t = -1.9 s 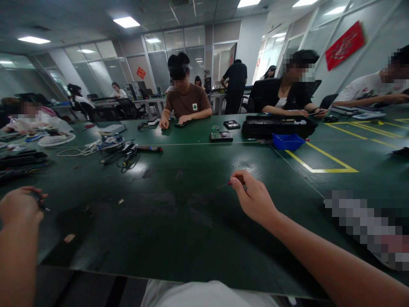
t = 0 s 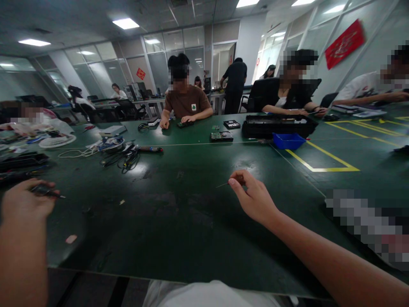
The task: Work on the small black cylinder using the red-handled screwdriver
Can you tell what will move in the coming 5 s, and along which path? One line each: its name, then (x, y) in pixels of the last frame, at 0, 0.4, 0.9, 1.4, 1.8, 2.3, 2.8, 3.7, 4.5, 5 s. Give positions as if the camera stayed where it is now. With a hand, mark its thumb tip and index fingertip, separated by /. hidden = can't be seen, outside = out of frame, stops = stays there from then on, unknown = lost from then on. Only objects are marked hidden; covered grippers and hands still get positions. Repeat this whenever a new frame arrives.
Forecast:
red-handled screwdriver: (230, 182) (233, 180) (243, 179) (238, 178) (239, 178) (236, 181) (237, 184) (234, 185) stops
small black cylinder with silver rim: hidden (166, 163) (214, 186) (212, 186) (211, 186) (212, 187) (213, 190) (211, 191) stops
right hand: (231, 180)/(231, 180) (234, 178)/(233, 176) (244, 173)/(245, 174) (242, 177)/(241, 174) (243, 176)/(240, 175) (240, 180)/(237, 178) (240, 179)/(235, 178) (237, 180)/(232, 170) (235, 180)/(229, 180) (236, 181)/(230, 180)

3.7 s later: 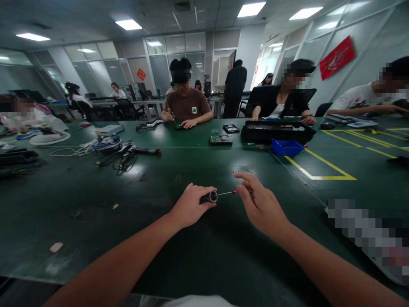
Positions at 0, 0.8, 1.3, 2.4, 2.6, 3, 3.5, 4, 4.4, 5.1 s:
right hand: (238, 187)/(233, 176) (236, 187)/(230, 187) (237, 188)/(231, 187) (234, 189)/(228, 190) (236, 188)/(231, 182) (234, 188)/(228, 184) (233, 189)/(229, 184) (234, 189)/(230, 185) (234, 189)/(228, 187) (235, 189)/(231, 181)

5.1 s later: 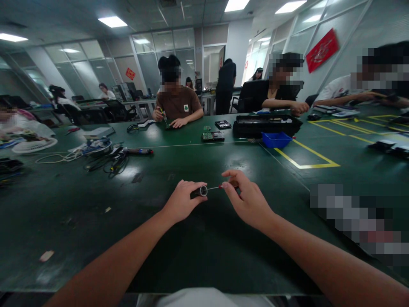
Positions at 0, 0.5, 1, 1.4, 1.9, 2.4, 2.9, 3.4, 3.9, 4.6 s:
right hand: (224, 183)/(221, 176) (223, 182)/(218, 185) (223, 183)/(218, 181) (223, 183)/(218, 179) (226, 179)/(220, 181) (224, 180)/(218, 182) (226, 180)/(222, 176) (228, 179)/(224, 180) (226, 179)/(221, 181) (227, 174)/(224, 178)

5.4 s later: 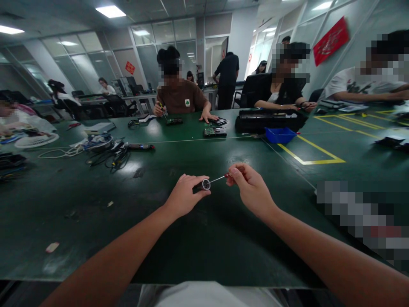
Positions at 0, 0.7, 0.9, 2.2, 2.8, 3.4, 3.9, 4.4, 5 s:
right hand: (231, 169)/(228, 172) (230, 176)/(222, 169) (228, 176)/(221, 173) (237, 164)/(233, 168) (229, 169)/(230, 175) (229, 174)/(225, 179) (229, 174)/(222, 171) (227, 177)/(221, 173) (227, 178)/(222, 169)

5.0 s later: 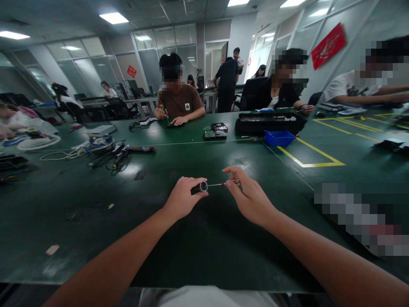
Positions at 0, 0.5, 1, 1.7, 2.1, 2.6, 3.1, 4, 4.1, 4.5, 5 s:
right hand: (227, 180)/(222, 172) (228, 178)/(224, 176) (237, 167)/(232, 174) (230, 174)/(228, 180) (229, 177)/(227, 180) (230, 176)/(227, 180) (231, 178)/(225, 177) (227, 177)/(223, 182) (228, 178)/(222, 180) (228, 178)/(224, 176) (230, 177)/(228, 176)

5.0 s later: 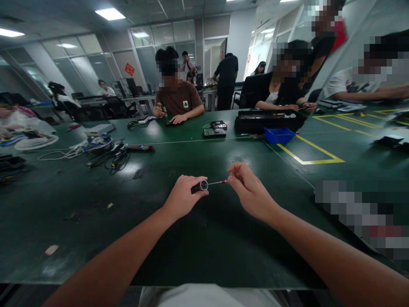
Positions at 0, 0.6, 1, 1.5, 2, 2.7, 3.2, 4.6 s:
red-handled screwdriver: (226, 182) (229, 176) (229, 174) (227, 178) (227, 178) (226, 181) (226, 183) (227, 178)
right hand: (229, 175)/(227, 174) (234, 165)/(230, 171) (234, 165)/(230, 171) (230, 171)/(226, 175) (229, 172)/(226, 175) (231, 175)/(224, 175) (229, 175)/(225, 180) (231, 169)/(228, 177)

